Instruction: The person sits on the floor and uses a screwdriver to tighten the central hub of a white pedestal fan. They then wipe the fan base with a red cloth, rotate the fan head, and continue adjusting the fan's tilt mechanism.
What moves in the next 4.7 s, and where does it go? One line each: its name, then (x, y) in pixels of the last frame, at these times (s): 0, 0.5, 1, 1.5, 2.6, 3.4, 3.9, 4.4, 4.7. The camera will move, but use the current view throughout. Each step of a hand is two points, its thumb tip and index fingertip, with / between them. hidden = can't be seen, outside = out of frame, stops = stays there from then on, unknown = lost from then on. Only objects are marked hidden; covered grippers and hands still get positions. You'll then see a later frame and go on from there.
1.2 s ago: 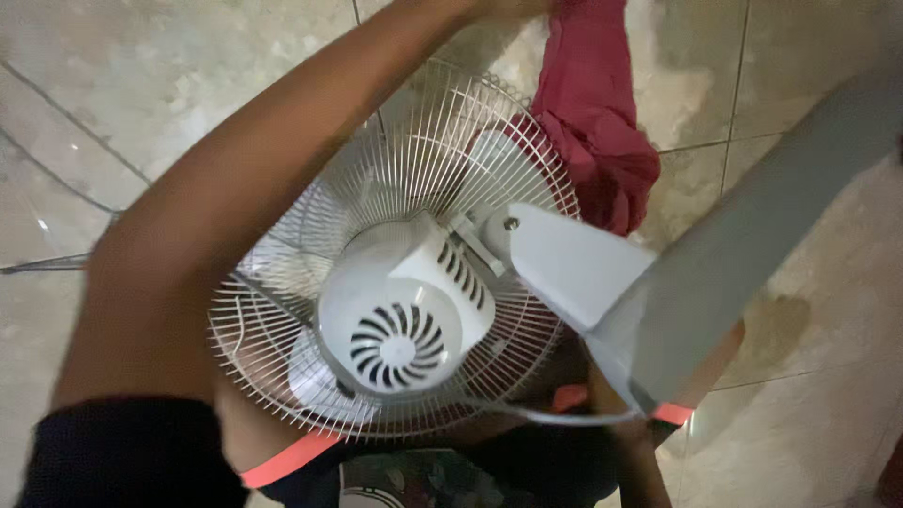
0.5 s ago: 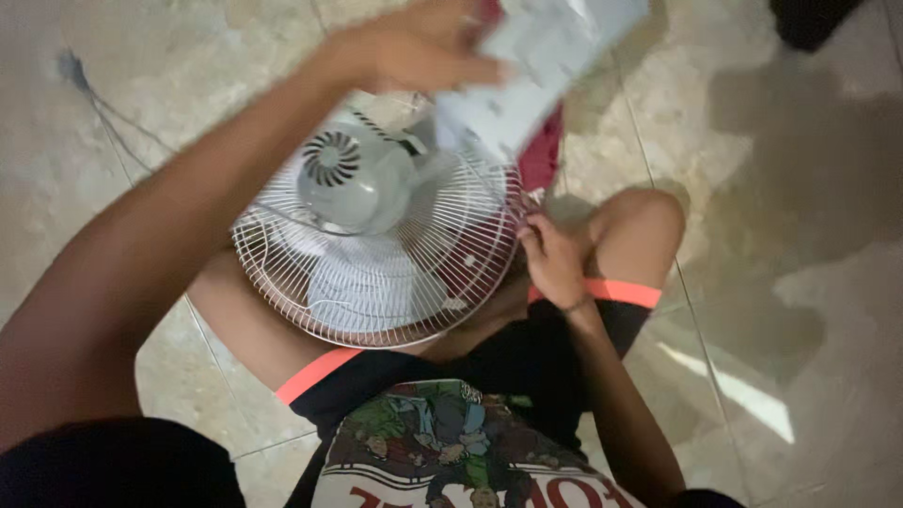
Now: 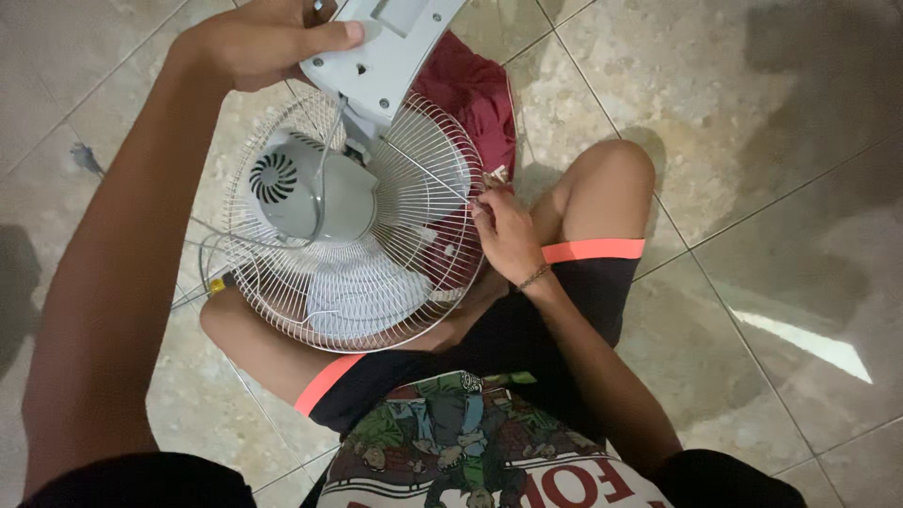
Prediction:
right hand: (476, 209)/(482, 199) (477, 202)/(481, 203) (481, 190)/(488, 198) (474, 201)/(484, 184) (472, 206)/(474, 213) (473, 195)/(479, 188) (475, 198)/(479, 196) (476, 188)/(490, 175) (479, 197)/(484, 185)

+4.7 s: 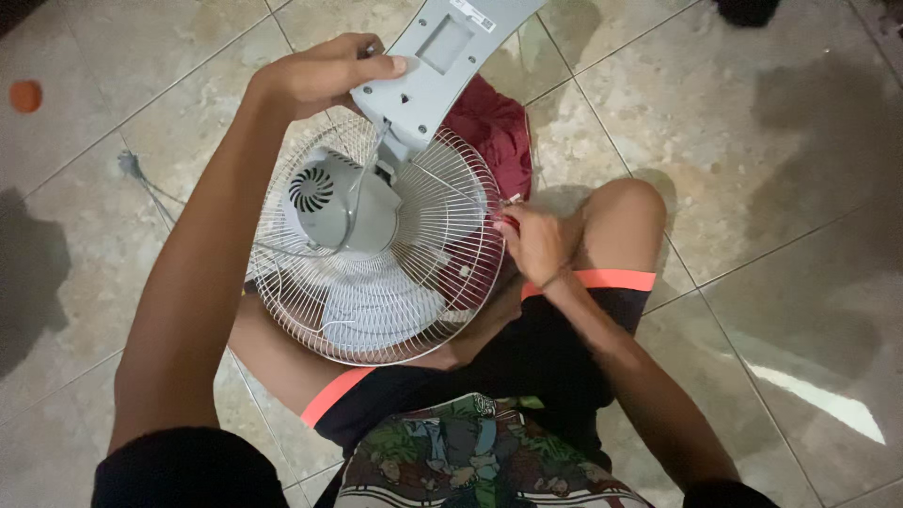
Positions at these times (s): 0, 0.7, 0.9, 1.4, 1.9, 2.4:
right hand: (498, 222)/(503, 211) (493, 224)/(497, 214) (503, 224)/(503, 204) (500, 221)/(498, 219) (502, 213)/(513, 212) (495, 207)/(485, 214)

